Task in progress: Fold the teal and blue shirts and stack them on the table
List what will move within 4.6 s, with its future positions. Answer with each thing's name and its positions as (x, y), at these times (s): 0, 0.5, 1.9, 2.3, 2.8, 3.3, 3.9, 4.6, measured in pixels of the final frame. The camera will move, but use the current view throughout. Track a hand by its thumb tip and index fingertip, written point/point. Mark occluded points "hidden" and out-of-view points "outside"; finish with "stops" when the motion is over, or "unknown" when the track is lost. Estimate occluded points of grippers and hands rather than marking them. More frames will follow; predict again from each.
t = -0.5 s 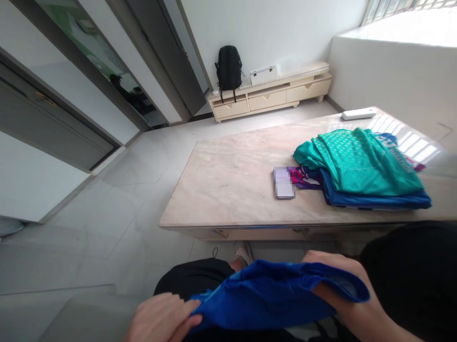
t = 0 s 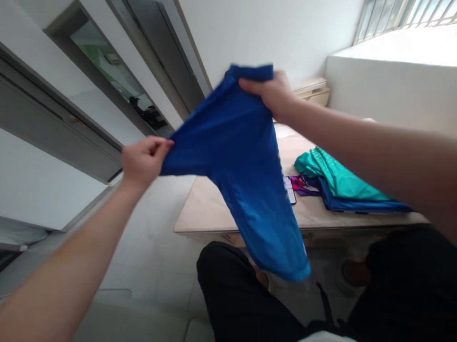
blue shirt with white lettering: (241, 157) (212, 86) (250, 186) (246, 184) (247, 200) (255, 222) (327, 237) (345, 147)
left hand: (167, 141)/(165, 144) (160, 121)/(159, 121) (235, 184)/(233, 177) (242, 209)/(243, 201) (239, 230)/(245, 221) (236, 255)/(246, 241) (276, 185)/(279, 181) (332, 163)/(334, 161)

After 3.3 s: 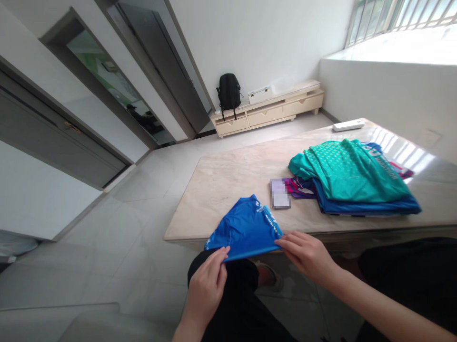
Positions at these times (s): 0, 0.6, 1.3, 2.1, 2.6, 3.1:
blue shirt with white lettering: (246, 229) (321, 245) (339, 147) (341, 173) stops
left hand: (221, 266)/(232, 251) (261, 189)/(266, 184) (324, 163)/(327, 161) (245, 216)/(243, 208) (213, 214)/(203, 211) (213, 214)/(203, 211)
right hand: (285, 248)/(273, 244) (345, 166)/(344, 165) (394, 154)/(389, 152) (355, 176)/(354, 168) (339, 183)/(345, 171) (340, 183)/(346, 172)

